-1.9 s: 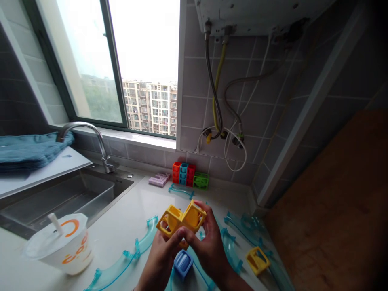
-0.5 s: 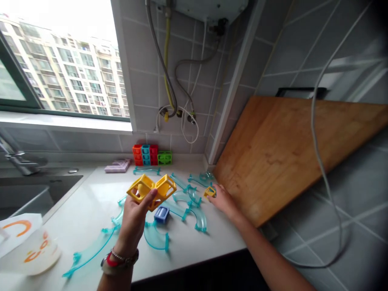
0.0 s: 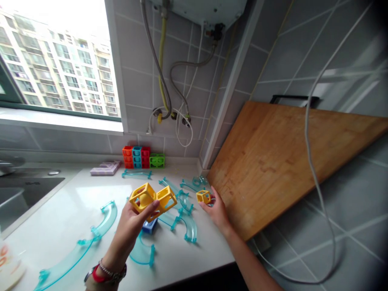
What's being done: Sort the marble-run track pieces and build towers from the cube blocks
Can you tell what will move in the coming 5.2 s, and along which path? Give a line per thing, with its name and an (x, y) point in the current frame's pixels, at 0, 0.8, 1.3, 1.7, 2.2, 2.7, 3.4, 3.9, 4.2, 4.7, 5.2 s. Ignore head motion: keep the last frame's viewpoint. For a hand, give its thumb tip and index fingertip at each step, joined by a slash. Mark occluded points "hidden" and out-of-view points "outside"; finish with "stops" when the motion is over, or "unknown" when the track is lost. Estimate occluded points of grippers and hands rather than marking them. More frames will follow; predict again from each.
yellow three-cube block cluster: (153, 200) (159, 207) (160, 206) (161, 207) (160, 206) (165, 211) (162, 205) (170, 206) (177, 175) (172, 165) (167, 163)
single yellow cube block: (204, 197) (200, 198) (196, 190) (178, 187) (168, 193) (171, 197) (169, 193) (174, 198) (179, 169) (173, 161) (168, 160)
left hand: (160, 200)/(153, 191) (164, 203)/(158, 196) (162, 204)/(159, 198) (163, 206)/(161, 194) (161, 203)/(159, 192) (159, 203)/(159, 187) (159, 204)/(153, 183) (173, 217)/(158, 185) (158, 215)/(155, 193) (158, 233)/(159, 210) (156, 229)/(157, 209)
right hand: (201, 202)/(210, 187) (198, 203)/(201, 194) (200, 186)/(195, 187) (177, 182)/(179, 178) (164, 192)/(165, 184) (169, 241)/(174, 183) (169, 241)/(175, 181) (175, 212)/(166, 197) (177, 174)/(175, 167) (169, 162)/(170, 159) (168, 158)/(170, 151)

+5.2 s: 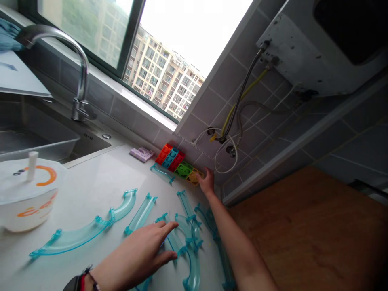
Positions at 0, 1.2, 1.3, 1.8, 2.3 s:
yellow three-cube block cluster: (194, 176) (205, 183) stops
single yellow cube block: (197, 175) (210, 184) stops
dark blue cube block: (163, 244) (163, 244) (163, 244) (165, 241) (174, 229)
left hand: (176, 254)/(180, 227) (115, 247)/(122, 212) (129, 246)/(134, 215) (167, 249)/(170, 224) (177, 238)/(171, 212)
right hand: (200, 173)/(204, 168) (217, 290)/(208, 282) outside/(208, 283) outside/(208, 287) outside/(212, 288)

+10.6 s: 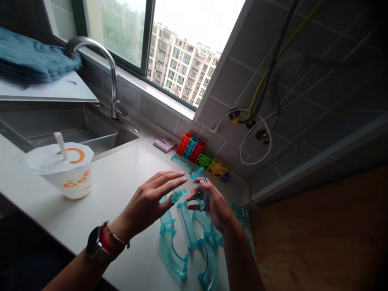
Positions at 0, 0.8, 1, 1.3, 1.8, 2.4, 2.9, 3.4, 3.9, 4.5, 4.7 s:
curved translucent teal track: (175, 196) (178, 203) (172, 191) (175, 189) (175, 190) (171, 208) (170, 208) (174, 210) (176, 217) (178, 212) (182, 207)
curved translucent teal track: (202, 191) (193, 205) (188, 198) (189, 194) (192, 189) (196, 207) (197, 207) (197, 206) (200, 214) (199, 211) (201, 206)
left hand: (175, 194)/(189, 180) (176, 201)/(190, 188) (177, 201)/(182, 179) (181, 202)/(185, 180) (180, 204)/(184, 180) (175, 217)/(186, 187) (175, 218)/(185, 188) (179, 225)/(189, 191) (180, 233)/(193, 201) (183, 228)/(191, 192) (186, 231)/(194, 196)
right hand: (200, 179)/(194, 182) (191, 193)/(180, 202) (183, 205)/(180, 196) (185, 201)/(188, 183) (186, 200)/(182, 183) (183, 214)/(179, 194) (183, 211)/(178, 194) (185, 224)/(190, 186) (173, 237)/(181, 199) (174, 231)/(182, 196) (176, 230)/(186, 194)

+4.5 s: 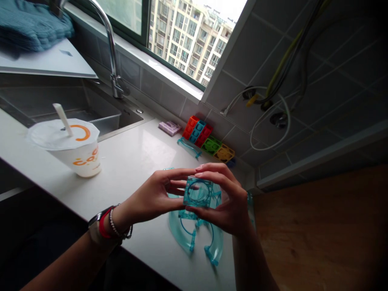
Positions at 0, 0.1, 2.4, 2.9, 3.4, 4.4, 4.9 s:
curved translucent teal track: (191, 192) (195, 188) (165, 158) (150, 149) (140, 142) (177, 173) (179, 174)
curved translucent teal track: (206, 193) (208, 189) (177, 157) (164, 148) (152, 141) (210, 178) (216, 191)
left hand: (195, 208)/(202, 174) (198, 211)/(205, 178) (184, 172)/(179, 155) (173, 164)/(169, 147) (154, 158)/(157, 142) (188, 185)/(193, 173) (183, 168)/(190, 173)

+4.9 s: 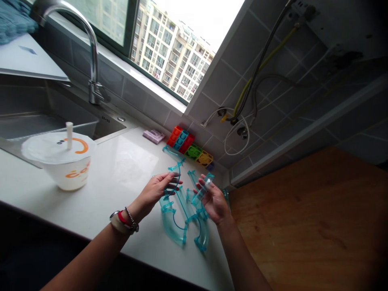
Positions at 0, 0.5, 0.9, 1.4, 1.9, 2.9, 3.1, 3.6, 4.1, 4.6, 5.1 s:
curved translucent teal track: (173, 178) (172, 181) (174, 182) (180, 179) (179, 183) (173, 178) (167, 178) (176, 179) (186, 195) (186, 208) (184, 209)
curved translucent teal track: (203, 190) (192, 189) (188, 188) (194, 180) (188, 185) (181, 176) (175, 176) (185, 175) (191, 189) (190, 201) (187, 204)
left hand: (178, 173)/(182, 177) (178, 177)/(185, 178) (179, 175)/(187, 175) (181, 173)/(191, 177) (185, 176)/(192, 185) (178, 172)/(183, 177) (172, 175)/(180, 175) (166, 168)/(181, 168) (171, 179)/(181, 185) (167, 207)/(181, 195) (164, 210)/(174, 195)
right hand: (206, 182)/(205, 178) (195, 194)/(186, 188) (193, 192)/(186, 184) (195, 176)/(198, 171) (191, 178)/(193, 175) (194, 186)/(194, 180) (183, 196)/(186, 182) (192, 196)/(197, 178) (208, 206)/(203, 187) (215, 209)/(201, 190) (195, 219)/(197, 193)

